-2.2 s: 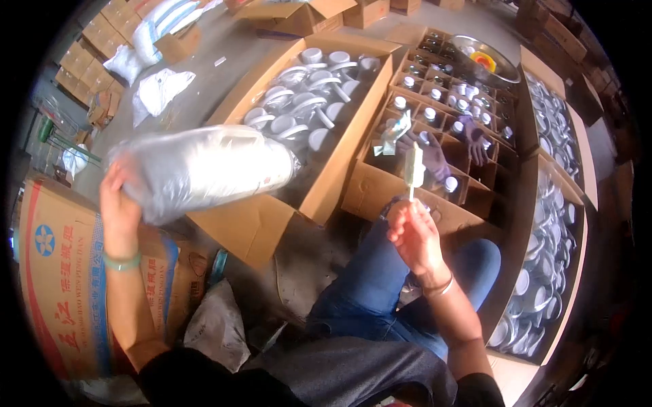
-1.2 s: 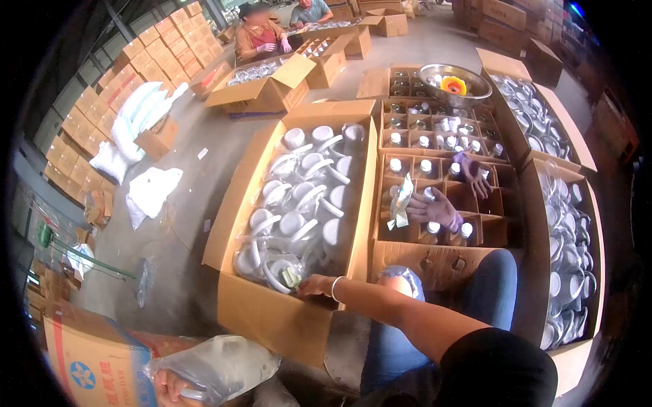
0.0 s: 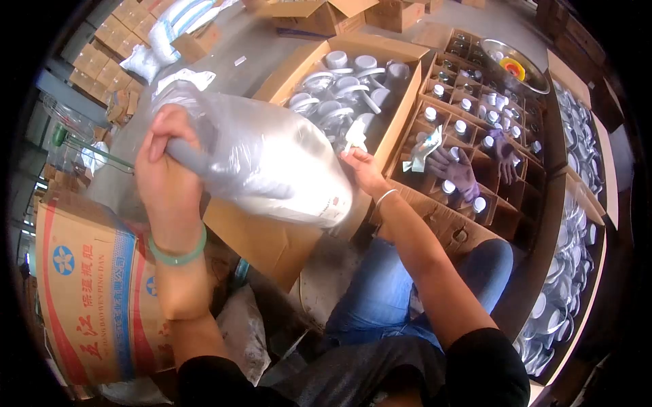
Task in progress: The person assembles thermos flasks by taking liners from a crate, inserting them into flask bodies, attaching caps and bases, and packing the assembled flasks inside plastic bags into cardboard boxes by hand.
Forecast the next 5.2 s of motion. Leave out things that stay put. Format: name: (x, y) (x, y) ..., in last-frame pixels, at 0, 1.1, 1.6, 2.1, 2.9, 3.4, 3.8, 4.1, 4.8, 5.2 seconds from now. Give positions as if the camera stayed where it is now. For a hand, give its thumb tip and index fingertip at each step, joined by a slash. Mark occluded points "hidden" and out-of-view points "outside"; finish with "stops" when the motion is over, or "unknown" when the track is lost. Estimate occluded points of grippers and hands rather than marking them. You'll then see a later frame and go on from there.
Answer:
cream thermos flask wrapped in plastic: (260, 158) (307, 191) (312, 203) stops
pale green popsicle: (357, 133) (355, 137) (348, 151) (316, 175) (318, 128) (321, 131) (320, 136) (329, 145) (577, 266) hidden
cream thermos flask with bear print: hidden hidden (280, 178) (281, 181) (264, 158) (233, 129) (225, 137) (175, 138) (399, 317) (536, 329)
clear plastic bag: hidden hidden hidden (284, 176) (276, 187) (271, 146) (274, 155) (297, 171) hidden hidden
left hand: (161, 114)/(152, 127) (297, 190)/(300, 188) (286, 174)/(285, 172) (272, 175)/(273, 174) (219, 101)/(210, 80) (141, 83)/(141, 72) (127, 94)/(129, 84) (52, 108)/(61, 88) unknown
right hand: (344, 154)/(342, 155) (342, 156)/(343, 160) (345, 178)/(349, 176) (316, 201)/(317, 196) (310, 159)/(312, 150) (310, 154)/(312, 150) (317, 159)/(319, 161) (329, 168)/(333, 171) (530, 309)/(535, 254) unknown

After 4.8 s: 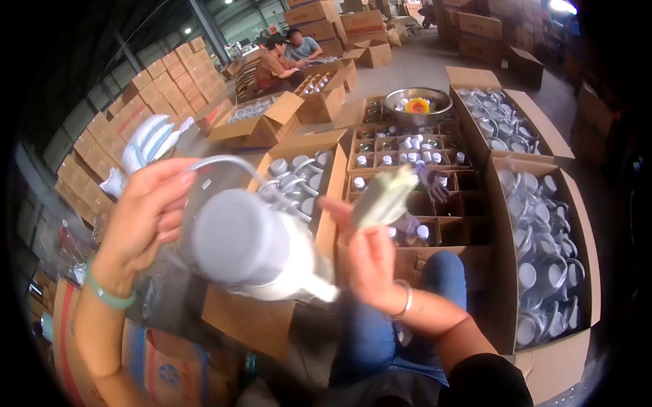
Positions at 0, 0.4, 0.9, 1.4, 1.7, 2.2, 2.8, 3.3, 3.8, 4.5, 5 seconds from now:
pale green popsicle: (385, 197) (560, 228) (576, 361) (510, 320) (503, 215) (502, 172) (499, 171) (462, 172) (460, 174) (481, 167) (472, 167)
cream thermos flask with bear print: (260, 249) (424, 257) (459, 287) (423, 283) (428, 293) (430, 280) (437, 278) (440, 276) (448, 277) (447, 264) (447, 264)
round gray flask base: hidden hidden (398, 254) (437, 212) (446, 225) (436, 226) (444, 224) (441, 228) (446, 231) (464, 207) (460, 205)
purple work glove: (390, 216) (390, 216) (390, 216) (390, 216) (390, 216) (390, 216) (390, 216) (390, 216) (390, 216) (403, 221) (405, 169)
left hand: (189, 173)/(207, 167) (362, 193)/(371, 199) (393, 231)/(401, 236) (433, 214)/(426, 213) (444, 220)/(439, 214) (412, 241)/(416, 204) (429, 263)/(438, 202) (413, 304)/(459, 237) (444, 286)/(477, 255) (404, 213)/(407, 202) (395, 201)/(386, 192)
right hand: (356, 237)/(338, 210) (540, 262)/(498, 224) (551, 339)/(547, 323) (499, 329)/(488, 318) (489, 242)/(484, 224) (492, 197)/(483, 195) (493, 195)/(484, 198) (471, 193)/(462, 197) (469, 194)/(460, 200) (482, 182)/(478, 186) (474, 181)/(475, 181)

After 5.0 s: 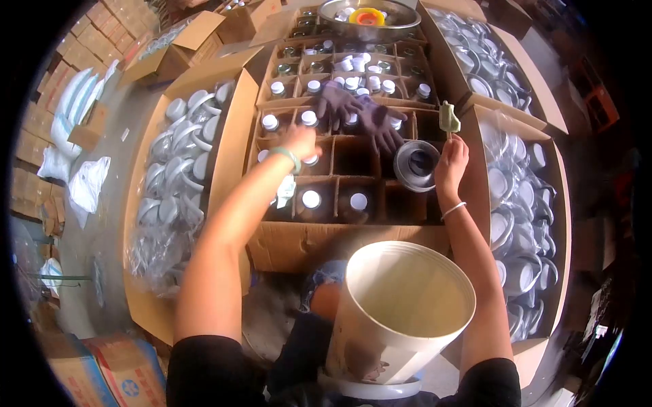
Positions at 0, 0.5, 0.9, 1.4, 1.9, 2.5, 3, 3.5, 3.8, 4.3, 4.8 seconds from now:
pale green popsicle: (448, 118) (472, 168) (452, 174) (436, 185) outside hidden hidden (528, 380) (527, 284) (488, 165) (454, 205)
cream thermos flask with bear print: (393, 321) (393, 321) (393, 321) (393, 321) (393, 321) (393, 321) (393, 321) (393, 321) (393, 321) (375, 344) (373, 337)
silver glass flask liner: (312, 160) (312, 160) (312, 156) (312, 159) (309, 145) (416, 68) (486, 86) (586, 185) (592, 194) (421, 262) (404, 334)
green and white popsicle wrapper: (284, 190) (250, 223) (267, 218) hidden hidden hidden hidden hidden hidden hidden hidden
left hand: (318, 155)/(306, 140) (286, 183)/(282, 170) (320, 149)/(304, 138) (318, 168)/(309, 146) (294, 133)/(282, 110) (157, 111)/(190, 111) (237, 149)/(274, 134) (381, 185)/(424, 196) (417, 294)/(431, 138) (390, 368)/(375, 209) (373, 376)/(343, 208)
right hand: (448, 141)/(450, 140) (472, 196)/(470, 192) (453, 200)/(453, 197) (480, 207)/(491, 199) (542, 367)/(543, 343) unknown

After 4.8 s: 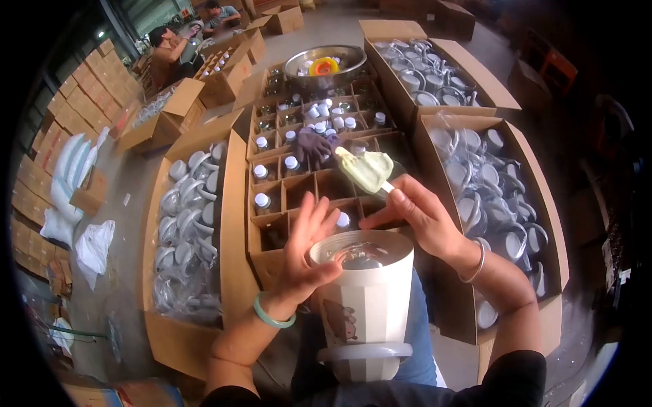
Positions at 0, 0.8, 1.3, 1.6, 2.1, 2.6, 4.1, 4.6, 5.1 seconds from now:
pale green popsicle: (366, 170) (404, 191) (446, 172) (449, 152) (434, 141) (413, 67) (405, 152) (397, 166) (389, 173)
cream thermos flask with bear print: (364, 303) (378, 299) (369, 295) (369, 295) (369, 295) (369, 295) (365, 300) stops
round gray flask base: (387, 178) (387, 178) (389, 181) (402, 163) (394, 144) (384, 164) (367, 226) (368, 239) (377, 242)
silver glass flask liner: (362, 258) (392, 256) (391, 249) (391, 249) (391, 249) hidden hidden hidden hidden
left hand: (334, 268)/(310, 195) (351, 217)/(363, 185) (390, 186)/(396, 168) (395, 163)/(397, 153) (385, 140)/(381, 127) (379, 181)/(370, 150) (322, 237)/(345, 195) (320, 244)/(346, 228) (333, 241)/(363, 233)
right hand: (396, 190)/(387, 204) (427, 207)/(416, 216) (449, 195)/(438, 199) (442, 173)/(434, 173) (447, 169)/(429, 160) (417, 101)/(401, 110) (420, 184)/(402, 194) (413, 195)/(395, 204) (408, 198)/(395, 210)

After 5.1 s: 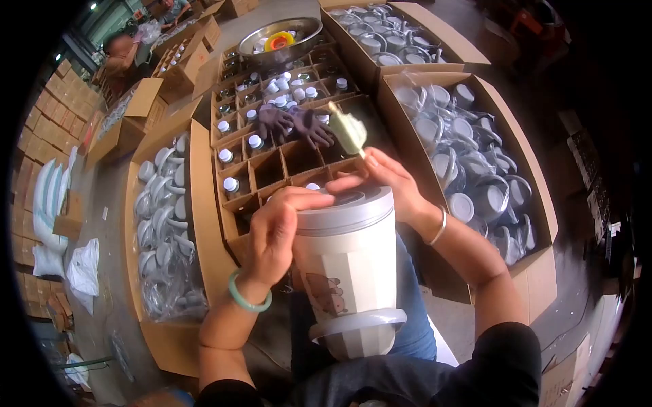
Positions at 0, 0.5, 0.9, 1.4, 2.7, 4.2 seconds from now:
pale green popsicle: (347, 131) (370, 138) (367, 130) (434, 173) (420, 129) (466, 179)
round gray flask base: (344, 207) (332, 210) (360, 212) (334, 209) stops
left hand: (288, 212)/(325, 199) (267, 189)/(319, 191) (334, 222)/(338, 207) (284, 187)/(310, 170) (309, 219)/(322, 209) (334, 208)/(355, 201)
right hand: (372, 155)/(360, 170) (390, 175)/(366, 177) (379, 162)/(363, 175) (427, 192)/(382, 171) (439, 171)/(421, 184) (476, 205)/(463, 195)

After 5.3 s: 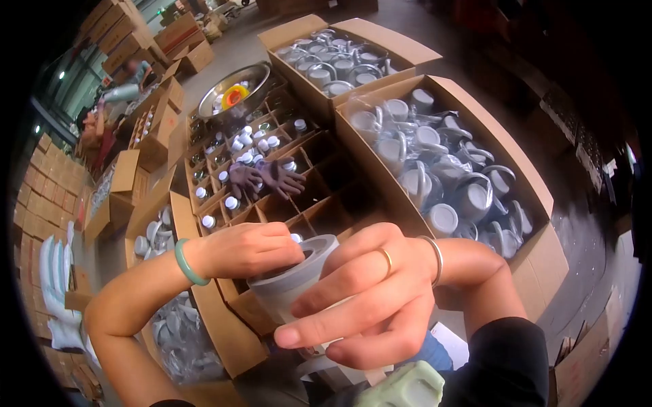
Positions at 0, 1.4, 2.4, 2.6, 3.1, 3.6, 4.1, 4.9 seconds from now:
pale green popsicle: (402, 389) (400, 184) (266, 146) (282, 140) (346, 161) (401, 265) (408, 346) (326, 287)
cream thermos flask with bear print: (297, 310) (353, 290) (324, 314) (324, 314) (324, 314) (324, 314) (320, 332) (269, 360)
clear plastic bag: (188, 354) (177, 361) (187, 248) (237, 206) (254, 215) (272, 277) (289, 296) (314, 367)
round gray flask base: (295, 267) (333, 226) (292, 260) (292, 260) (292, 260) (292, 260) (261, 272) hidden
left hand: (282, 263)/(296, 258) (182, 347)/(163, 353) (171, 221)/(178, 213) (202, 197)/(211, 187) (256, 247)/(247, 247) (299, 353)/(288, 347) outside outside/(214, 404)
right hand: (331, 327)/(348, 340) (389, 204)/(380, 196) (261, 183)/(265, 177) (258, 177)/(272, 161) (324, 205)/(339, 191) (370, 304)/(388, 289) (386, 358)/(399, 361) (311, 327)/(315, 322)

